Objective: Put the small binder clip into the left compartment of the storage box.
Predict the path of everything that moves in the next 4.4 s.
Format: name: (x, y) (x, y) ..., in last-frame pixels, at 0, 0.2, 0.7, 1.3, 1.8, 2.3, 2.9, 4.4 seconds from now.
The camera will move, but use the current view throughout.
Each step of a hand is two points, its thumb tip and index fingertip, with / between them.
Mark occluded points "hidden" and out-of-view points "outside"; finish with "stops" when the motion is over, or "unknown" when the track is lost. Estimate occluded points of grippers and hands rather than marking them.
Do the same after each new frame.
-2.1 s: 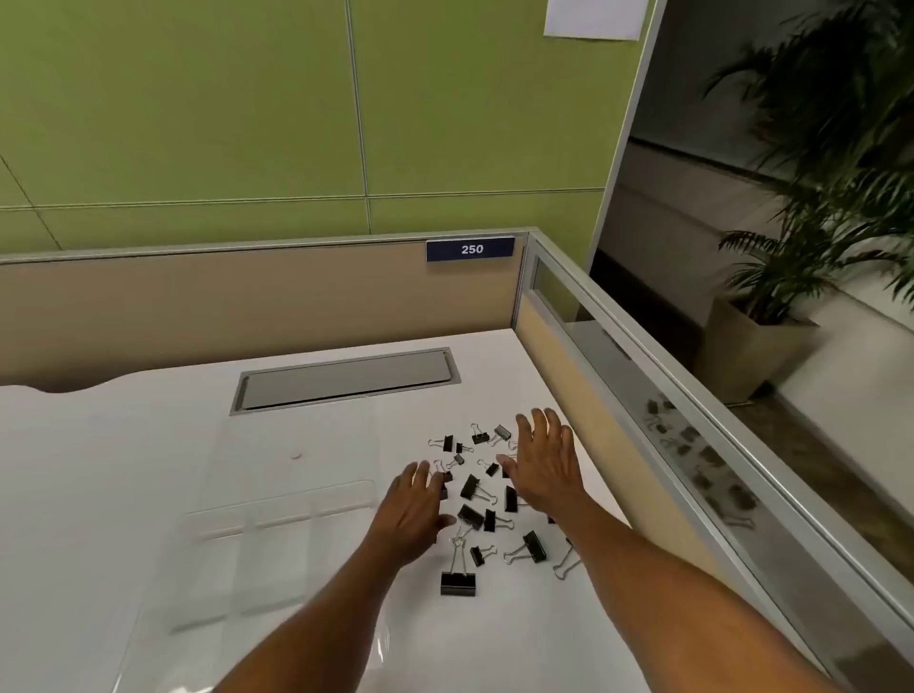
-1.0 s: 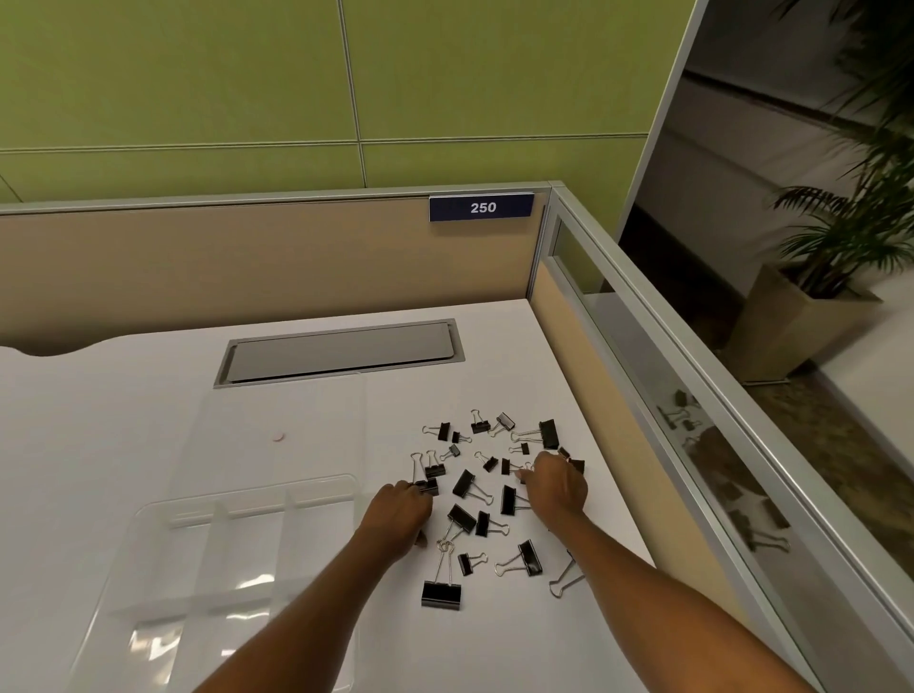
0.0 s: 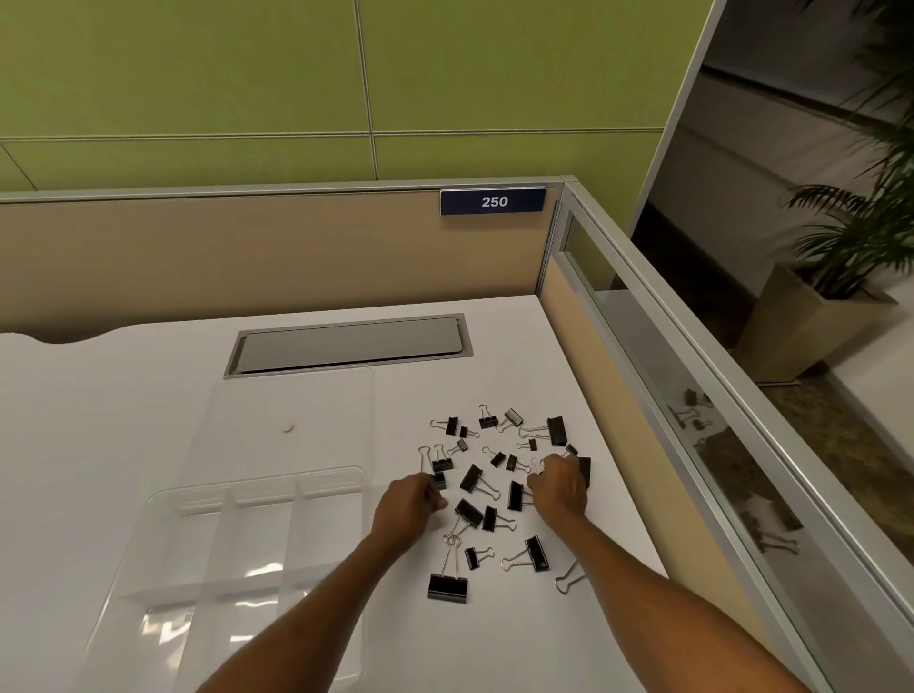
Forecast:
small black binder clip: (431, 491) (431, 481) (431, 480) (419, 480) hidden hidden hidden (479, 460)
medium black binder clip: hidden hidden (496, 458) (461, 478) (478, 517) (498, 563) (496, 587) (496, 587)
left hand: (435, 501)/(436, 505) (442, 481)/(438, 488) (428, 475)/(436, 477) (407, 478)/(417, 484) (421, 501)/(431, 507) (443, 511)/(456, 520) (444, 509)/(457, 519) (465, 457)/(475, 464)
right hand: (536, 480)/(543, 482) (536, 473)/(536, 476) (495, 465)/(494, 462) (462, 484)/(459, 480) (487, 517)/(481, 522) (506, 567)/(507, 570) (520, 577)/(523, 570) (543, 447)/(536, 440)

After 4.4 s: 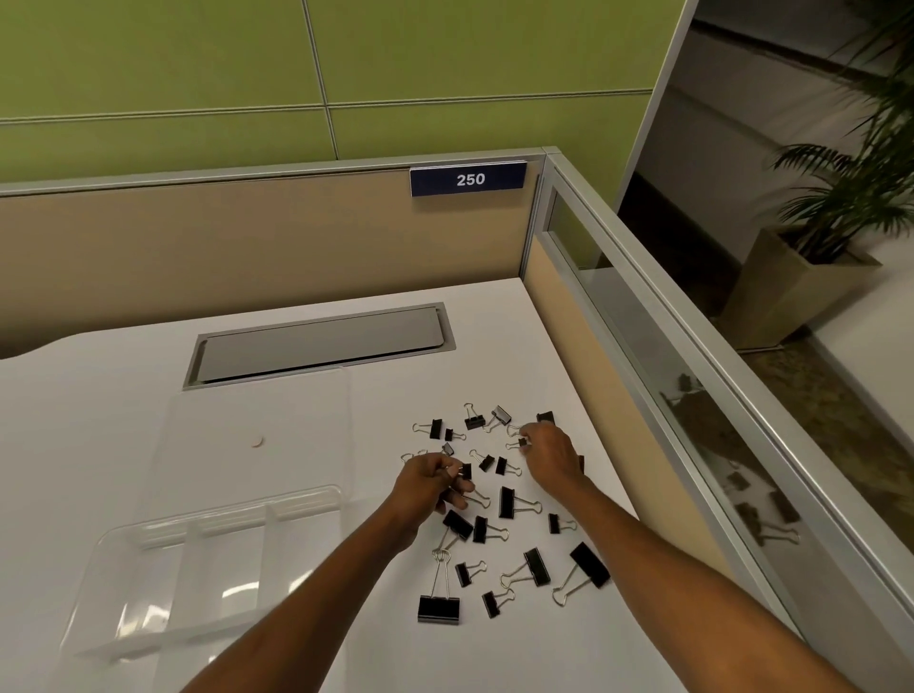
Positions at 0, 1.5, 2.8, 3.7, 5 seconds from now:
small black binder clip: (466, 472) (309, 500) hidden (135, 597) (135, 597)
small black binder clip: (523, 442) (334, 503) (158, 602) stops
left hand: (450, 469)/(461, 476) (271, 515)/(283, 521) (113, 588)/(138, 577) (382, 477)/(387, 464) (446, 456)/(436, 451)
right hand: (533, 447)/(525, 440) (346, 516)/(339, 513) (149, 564)/(151, 554) (437, 478)/(434, 473) (452, 421)/(450, 411)

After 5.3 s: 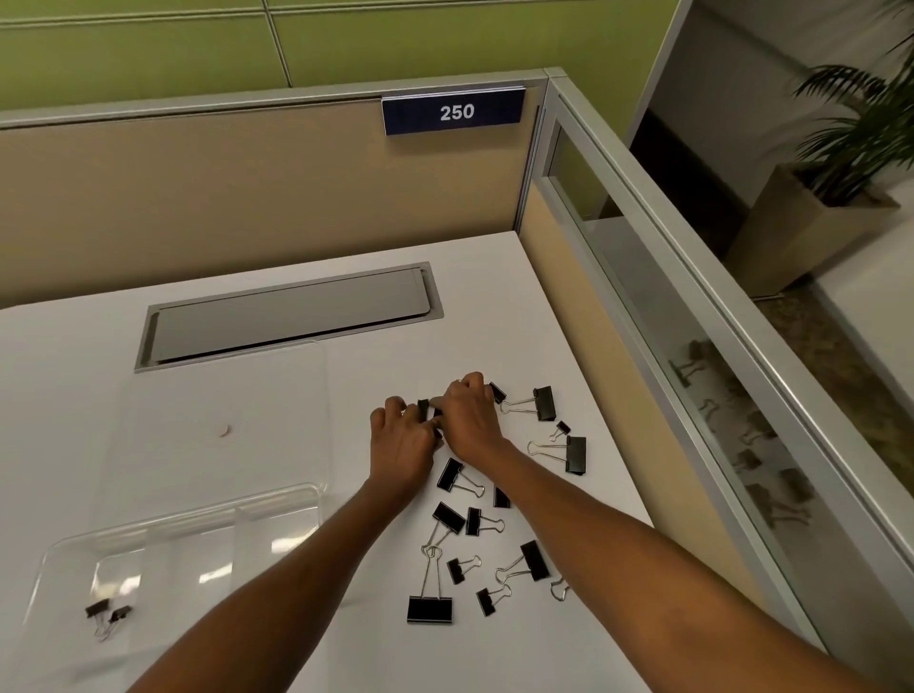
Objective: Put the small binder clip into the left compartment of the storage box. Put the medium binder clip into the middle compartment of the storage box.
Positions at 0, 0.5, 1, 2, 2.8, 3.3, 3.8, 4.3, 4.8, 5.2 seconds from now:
small shiny dark binder clip: hidden hidden (400, 426) (122, 568) (133, 579) stops
small black binder clip: hidden (452, 405) (441, 420) (152, 572) (133, 591) stops
left hand: (433, 449)/(427, 443) (431, 429)/(424, 434) (397, 428)/(391, 428) (95, 584)/(87, 598) (98, 622)/(91, 602) (202, 536)/(191, 524) (382, 486)/(371, 467) (475, 457)/(458, 439) (509, 433)/(490, 415) (506, 424)/(489, 404)
right hand: (440, 411)/(436, 409) (445, 409)/(445, 399) (429, 427)/(433, 416) (141, 583)/(141, 578) (127, 577)/(131, 562) (239, 533)/(240, 532) (421, 479)/(417, 483) (548, 444)/(549, 453) (566, 426)/(572, 425) (569, 436)/(564, 432)

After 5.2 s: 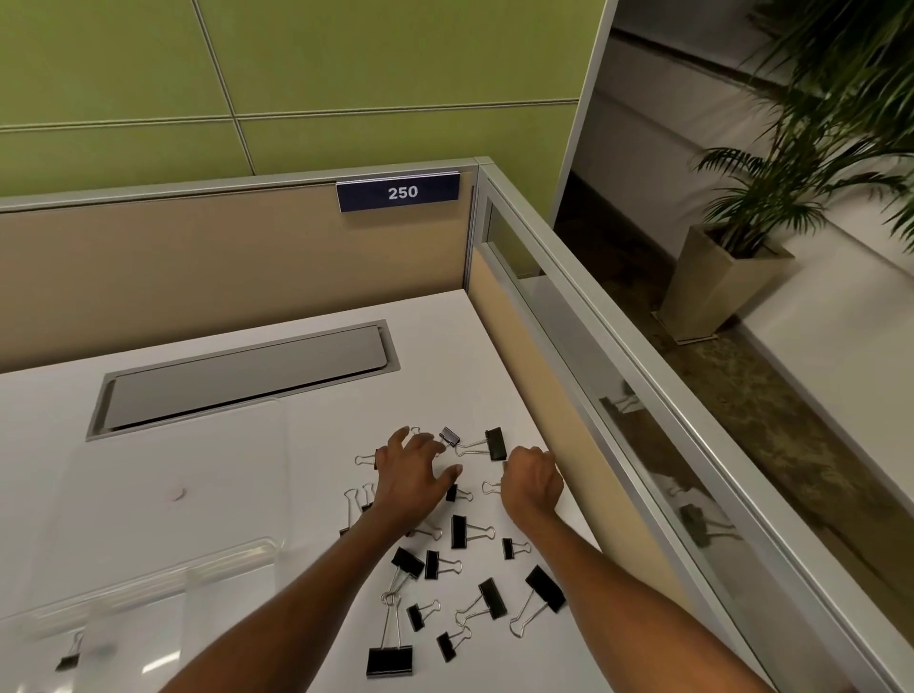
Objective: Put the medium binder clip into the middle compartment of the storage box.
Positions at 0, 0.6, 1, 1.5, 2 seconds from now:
small black binder clip: hidden (501, 459) (457, 468) (322, 518) (104, 631)
left hand: (457, 463)/(442, 446) (445, 464)/(431, 445) (392, 486)/(371, 461) (231, 557)/(218, 518) (18, 671)/(26, 617)
right hand: (519, 472)/(515, 469) (502, 466)/(507, 459) (445, 472)/(449, 464) (316, 528)/(315, 518) (101, 642)/(95, 639)

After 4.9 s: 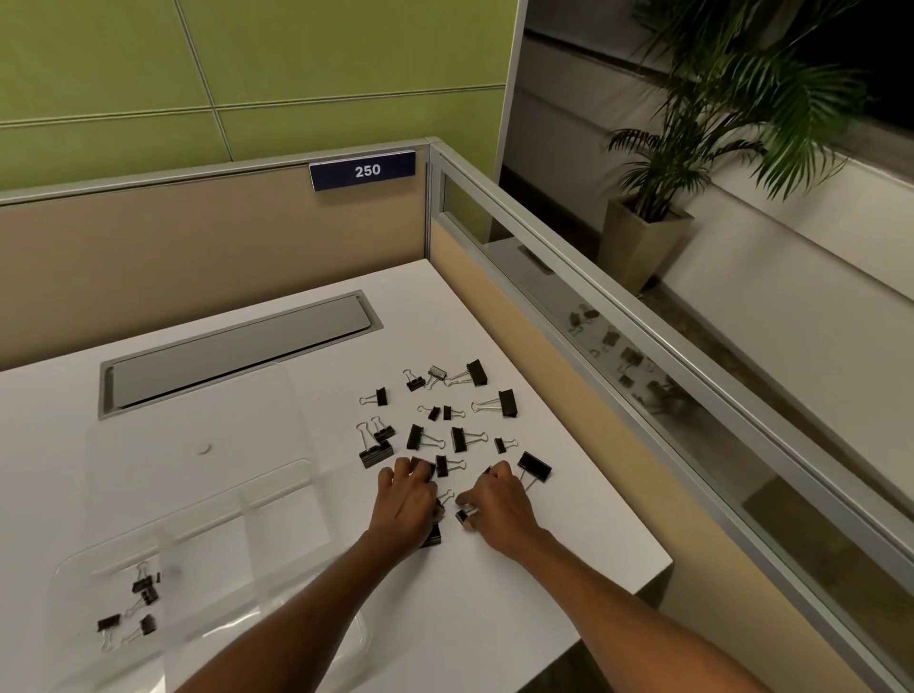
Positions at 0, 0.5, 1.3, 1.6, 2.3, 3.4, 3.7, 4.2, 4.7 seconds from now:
medium black binder clip: (463, 516) (464, 510) (447, 486) (392, 475) (187, 602) outside stops
medium black binder clip: (438, 509) (433, 498) (425, 480) (372, 475) (153, 618) outside stops
left hand: (433, 511)/(423, 509) (432, 532)/(423, 513) (414, 484)/(426, 481) (375, 473)/(370, 471) (163, 614)/(153, 596) (130, 681)/(125, 661) (232, 577)/(226, 550) (380, 470)/(382, 453) (422, 422)/(425, 407)
right hand: (470, 513)/(460, 489) (468, 518)/(467, 507) (438, 499)/(441, 485) (390, 481)/(392, 471) (189, 607)/(189, 594) (145, 647)/(131, 635) (260, 544)/(256, 522) (421, 461)/(417, 448) (471, 429)/(469, 419)

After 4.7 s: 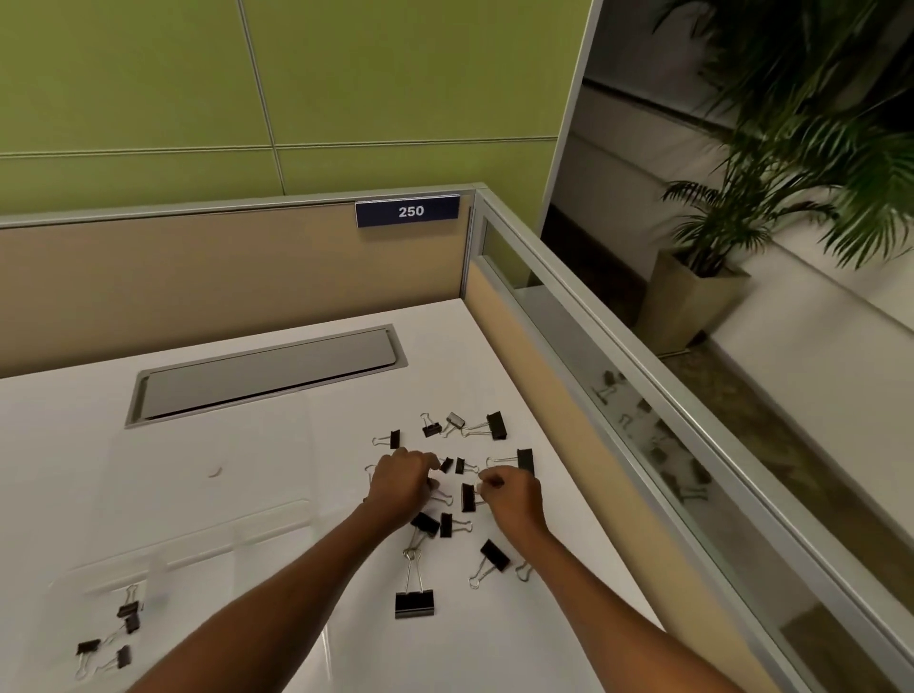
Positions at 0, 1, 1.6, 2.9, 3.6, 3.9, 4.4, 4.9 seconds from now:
medium black binder clip: (447, 464) hidden (446, 466) (180, 579) outside outside hidden hidden
medium black binder clip: (460, 466) (459, 458) (467, 464) (225, 567) outside outside outside hidden
left hand: (431, 475)/(437, 458) (446, 459)/(448, 455) (441, 461)/(438, 456) (193, 576)/(174, 582) outside outside/(94, 674) (209, 629)/(222, 589) (329, 551)/(338, 515)
right hand: (482, 490)/(481, 478) (452, 467)/(460, 462) (456, 469)/(466, 457) (218, 578)/(222, 570) outside outside/(98, 667) (231, 599)/(239, 570) (363, 540)/(368, 518)

